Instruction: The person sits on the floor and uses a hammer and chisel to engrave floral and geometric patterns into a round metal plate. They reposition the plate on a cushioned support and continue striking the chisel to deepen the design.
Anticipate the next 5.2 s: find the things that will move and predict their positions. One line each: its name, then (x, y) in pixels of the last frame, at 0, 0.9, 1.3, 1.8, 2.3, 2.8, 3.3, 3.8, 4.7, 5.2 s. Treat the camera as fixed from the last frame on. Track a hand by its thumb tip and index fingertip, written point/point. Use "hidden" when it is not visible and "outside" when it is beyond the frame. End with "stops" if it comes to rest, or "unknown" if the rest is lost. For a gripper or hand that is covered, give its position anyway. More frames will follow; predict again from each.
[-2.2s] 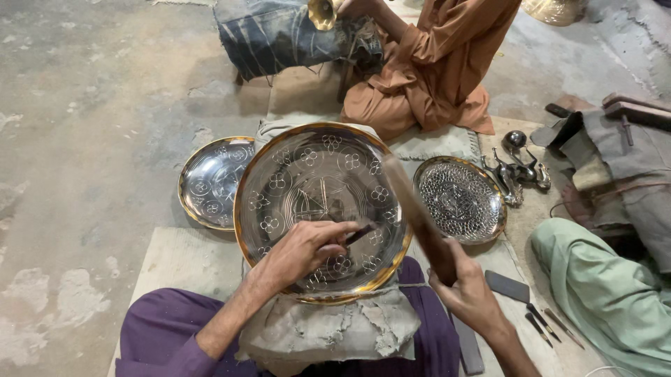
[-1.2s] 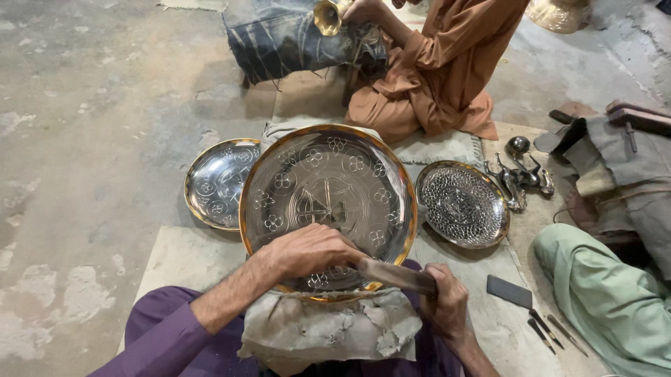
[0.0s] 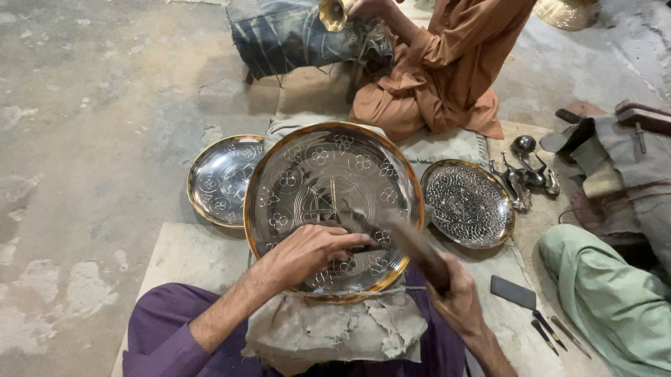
wooden mallet stick: (421, 254) (392, 172) (391, 215) (389, 202) (384, 206) (418, 201) (421, 210) (437, 226) (426, 263) (428, 222)
small dark metal chisel: (359, 247) (336, 228) (342, 233) (330, 226) (320, 230) (354, 235) (357, 236) (361, 243) (359, 260) (351, 241)
left hand: (344, 258)/(367, 236) (338, 246)/(337, 217) (338, 249)/(342, 219) (331, 247)/(326, 218) (331, 245)/(319, 220) (345, 252)/(357, 219) (347, 254)/(360, 220) (346, 259)/(366, 226) (344, 265)/(372, 251) (339, 258)/(351, 228)
right hand: (430, 276)/(435, 259) (410, 231)/(417, 171) (436, 239)/(407, 186) (408, 216)/(374, 175) (411, 219)/(369, 177) (440, 247)/(440, 214) (438, 258)/(437, 230) (435, 269)/(438, 242) (431, 279)/(437, 265) (441, 265)/(442, 234)

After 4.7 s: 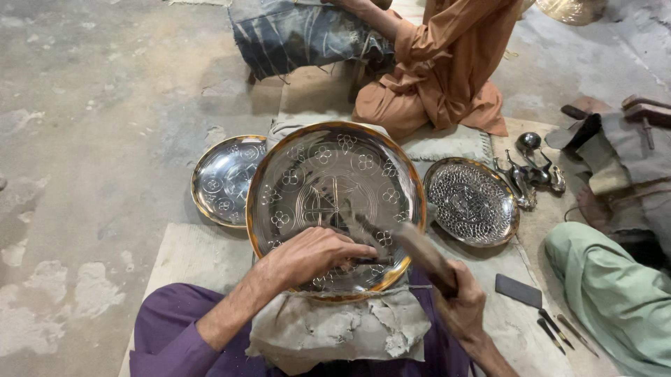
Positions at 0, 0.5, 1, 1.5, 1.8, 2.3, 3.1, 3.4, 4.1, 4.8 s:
wooden mallet stick: (430, 262) (432, 220) (372, 193) (360, 202) (343, 191) (401, 213) (403, 205) (404, 221) (417, 200) (448, 246)
small dark metal chisel: (363, 259) (354, 240) (334, 233) (314, 242) (314, 241) (350, 232) (352, 232) (353, 236) (353, 238) (363, 257)
left hand: (347, 264)/(375, 250) (343, 258)/(354, 227) (332, 253)/(329, 221) (329, 254)/(314, 231) (329, 255)/(315, 235) (344, 255)/(350, 221) (343, 254)/(350, 221) (345, 258)/(351, 224) (346, 260)/(352, 227) (348, 272)/(370, 243)
right hand: (435, 278)/(441, 263) (445, 264)/(446, 232) (413, 224)/(394, 179) (399, 215)/(360, 177) (404, 225)/(369, 179) (433, 240)/(416, 194) (430, 237)/(420, 189) (437, 243)/(418, 205) (439, 251)/(432, 212) (437, 276)/(441, 258)

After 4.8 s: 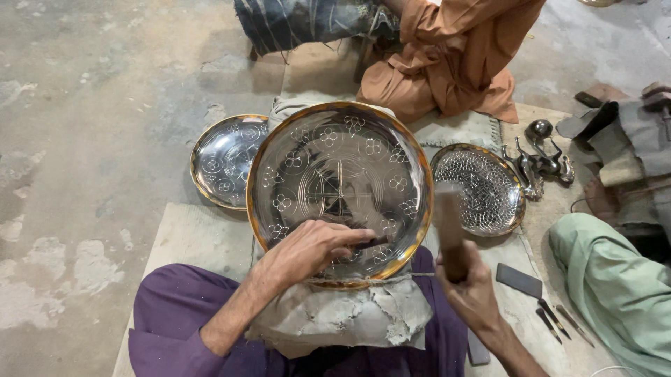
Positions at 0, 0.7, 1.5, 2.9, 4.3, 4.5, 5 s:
wooden mallet stick: (451, 235) (428, 177) (360, 171) (400, 197) (428, 218) (428, 241) (434, 221)
small dark metal chisel: (365, 243) (341, 225) (322, 227) (336, 224) (356, 233) (365, 246) (357, 233)
left hand: (349, 258)/(373, 230) (340, 245)/(340, 212) (332, 245)/(321, 215) (337, 246)/(334, 211) (346, 255)/(360, 220) (346, 261)/(376, 231) (341, 254)/(355, 221)
right hand: (438, 264)/(444, 247) (434, 232)/(443, 179) (411, 204)/(371, 158) (435, 221)/(409, 166) (449, 247)/(442, 204) (451, 264)/(449, 227) (456, 249)/(449, 210)

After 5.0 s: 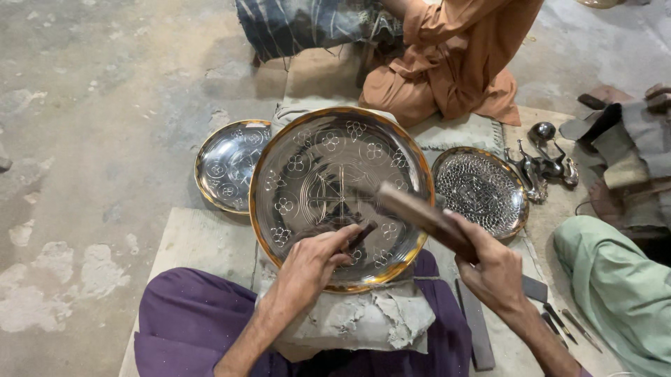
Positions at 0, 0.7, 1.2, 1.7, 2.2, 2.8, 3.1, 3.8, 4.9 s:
wooden mallet stick: (436, 224) (418, 203) (422, 204) (410, 180) (405, 192) (416, 204) (434, 239) (442, 262) (399, 192)
small dark metal chisel: (360, 237) (328, 234) (324, 236) (337, 230) (341, 234) (355, 238) (367, 243) (367, 248) (325, 241)
left hand: (344, 257)/(357, 225) (333, 254)/(322, 220) (337, 254)/(321, 227) (338, 251)/(332, 217) (340, 255)/(338, 222) (342, 261)/(352, 224) (348, 263)/(365, 228) (350, 268)/(366, 234) (336, 263)/(321, 230)
right hand: (459, 252)/(452, 213) (430, 215)/(389, 174) (436, 214)/(388, 175) (440, 211)/(413, 157) (431, 217)/(404, 169) (444, 238)/(428, 185) (463, 268)/(450, 218) (464, 288)/(468, 247) (423, 213)/(379, 167)

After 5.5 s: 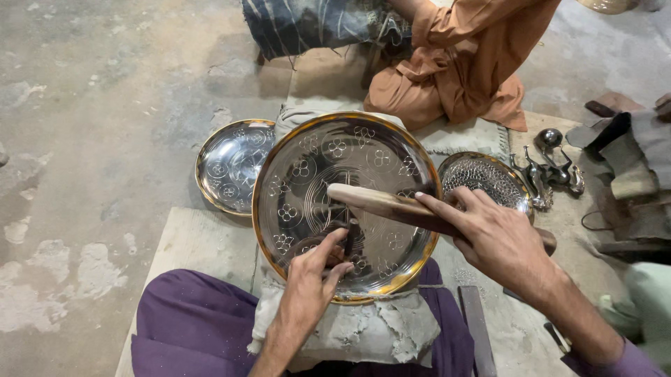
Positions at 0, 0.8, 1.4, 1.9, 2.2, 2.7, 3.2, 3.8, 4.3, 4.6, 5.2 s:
wooden mallet stick: (434, 217) (429, 218) (437, 203) (476, 245) (449, 289) (451, 237) (414, 188) (425, 199) (433, 206) (445, 201) (439, 209)
small dark metal chisel: (349, 241) (349, 242) (360, 246) (373, 258) (370, 267) (336, 244) (337, 247) (328, 251) (328, 252) (327, 250) (341, 246)
left hand: (348, 266)/(345, 229) (346, 266)/(344, 230) (349, 270)/(355, 235) (356, 280)/(371, 247) (356, 281)/(376, 252) (345, 266)/(332, 231) (343, 268)/(332, 233) (344, 267)/(323, 242) (344, 268)/(323, 247) (344, 267)/(322, 236) (350, 267)/(338, 236)
right hand: (452, 236)/(420, 187) (452, 236)/(416, 190) (455, 260)/(441, 204) (464, 289)/(464, 254) (459, 310)/(464, 284) (472, 274)/(468, 226) (448, 222)/(419, 173) (424, 204)/(382, 182) (433, 210)/(393, 186) (438, 204)/(401, 176) (444, 222)/(406, 180)

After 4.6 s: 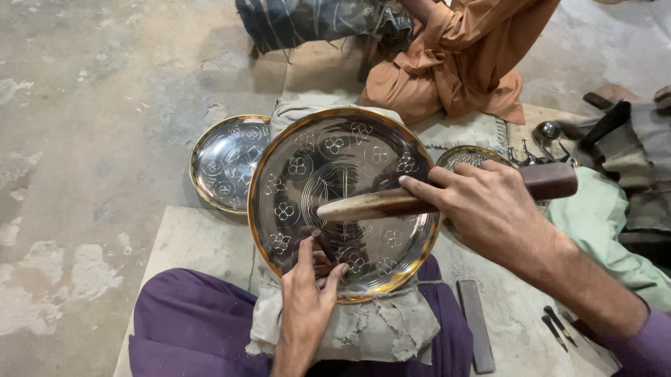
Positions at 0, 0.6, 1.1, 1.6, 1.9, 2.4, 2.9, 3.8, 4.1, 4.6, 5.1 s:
wooden mallet stick: (445, 197) (438, 206) (452, 239) (504, 303) (466, 275) (448, 225) (445, 213) (437, 206) (416, 196) (439, 205) (450, 209)
small dark metal chisel: (325, 247) (340, 243) (368, 246) (389, 277) (341, 240) (340, 245) (331, 249) (325, 251) (332, 248) (353, 246) (338, 245)
left hand: (343, 264)/(320, 233) (348, 264)/(336, 233) (357, 269)/(365, 234) (355, 285)/(390, 262) (345, 266)/(339, 226) (343, 272)/(336, 233) (340, 272)/(327, 238) (343, 272)/(322, 245) (346, 271)/(325, 236) (350, 272)/(348, 235) (345, 269)/(335, 235)
right hand: (437, 200)/(399, 172) (443, 218)/(404, 176) (470, 268)/(461, 218) (468, 309)/(489, 280) (471, 304)/(476, 259) (464, 248)/(440, 199) (444, 224)/(409, 185) (437, 217)/(402, 182) (438, 212)/(403, 175) (464, 240)/(437, 188) (453, 231)/(433, 184)

